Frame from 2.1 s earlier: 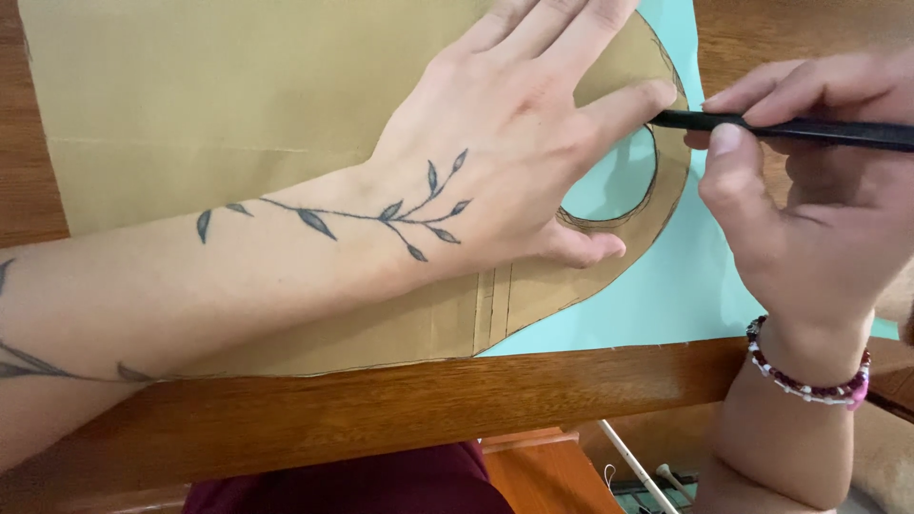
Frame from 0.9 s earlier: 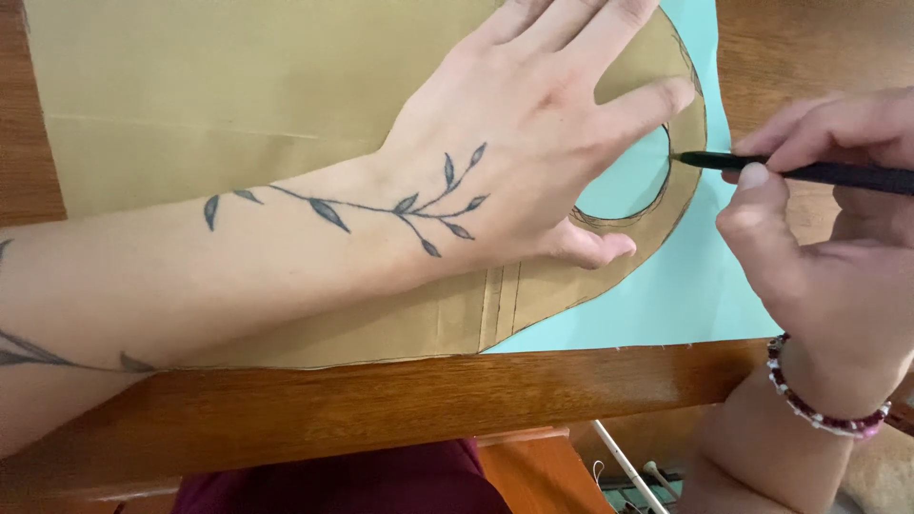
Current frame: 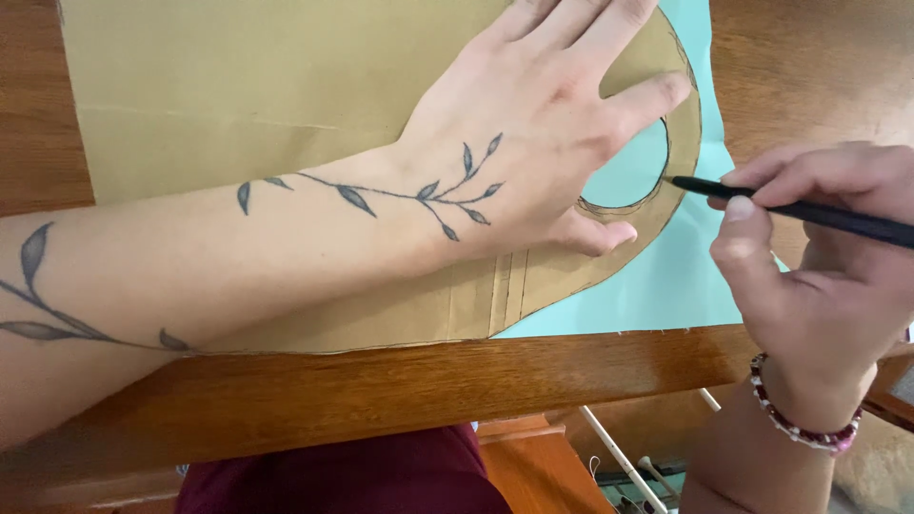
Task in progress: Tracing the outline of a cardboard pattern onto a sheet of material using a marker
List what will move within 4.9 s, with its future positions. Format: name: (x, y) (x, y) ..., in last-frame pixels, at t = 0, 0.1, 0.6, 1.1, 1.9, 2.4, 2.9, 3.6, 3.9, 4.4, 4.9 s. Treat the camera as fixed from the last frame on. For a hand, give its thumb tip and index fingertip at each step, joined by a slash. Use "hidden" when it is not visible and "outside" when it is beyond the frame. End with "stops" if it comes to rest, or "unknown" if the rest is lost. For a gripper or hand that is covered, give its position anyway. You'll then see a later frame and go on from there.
black pen: (825, 216) (832, 210) (823, 193) (818, 213) (787, 246) outside outside (904, 121) outside outside outside
brown cardboard pattern with round hole: (343, 128) (343, 128) (343, 128) (343, 128) (343, 128) (343, 128) (343, 128) (371, 136) (369, 132) (364, 117) (368, 123)
left hand: (626, 230)/(661, 90) (627, 229)/(662, 88) (623, 231)/(660, 87) (627, 232)/(666, 83) (638, 236)/(664, 83) (670, 244)/(687, 81) (753, 66)/outside (734, 10)/(656, 66) outside/(566, 19) outside (717, 17)/outside
right hand: (735, 194)/(771, 194) (748, 187)/(785, 194) (739, 172)/(774, 176) (728, 192)/(764, 195) (689, 220)/(731, 220) (841, 182)/(843, 159) (824, 170)/(879, 172) (818, 187)/(847, 178) (894, 153)/(913, 127) outside outside

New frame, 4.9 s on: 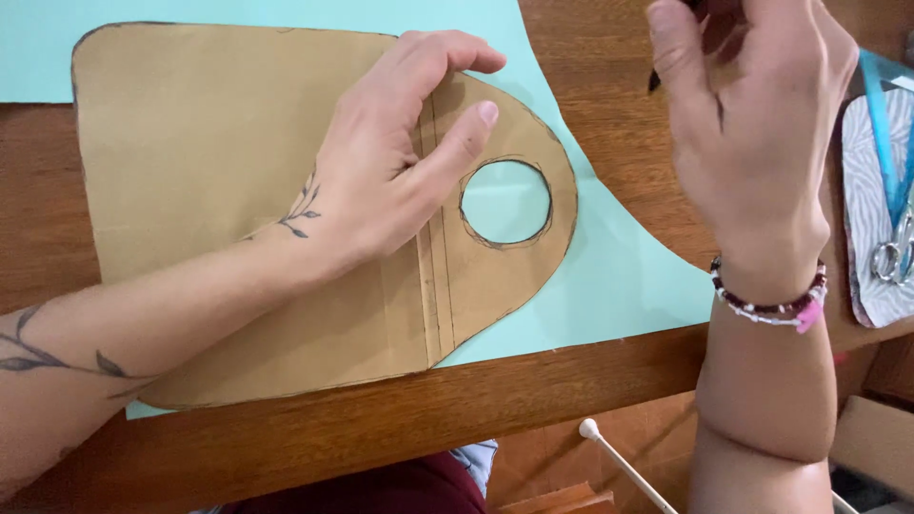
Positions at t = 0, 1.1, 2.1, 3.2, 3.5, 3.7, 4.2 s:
black pen: (691, 11) (627, 21) (627, 25) stops
left hand: (481, 107)/(497, 72) (478, 131)/(494, 95) (476, 132)/(493, 101) (479, 138)/(493, 104) stops
right hand: outside/(693, 23) (625, 69)/(640, 52) (624, 69)/(641, 54) (618, 70)/(640, 54) stops

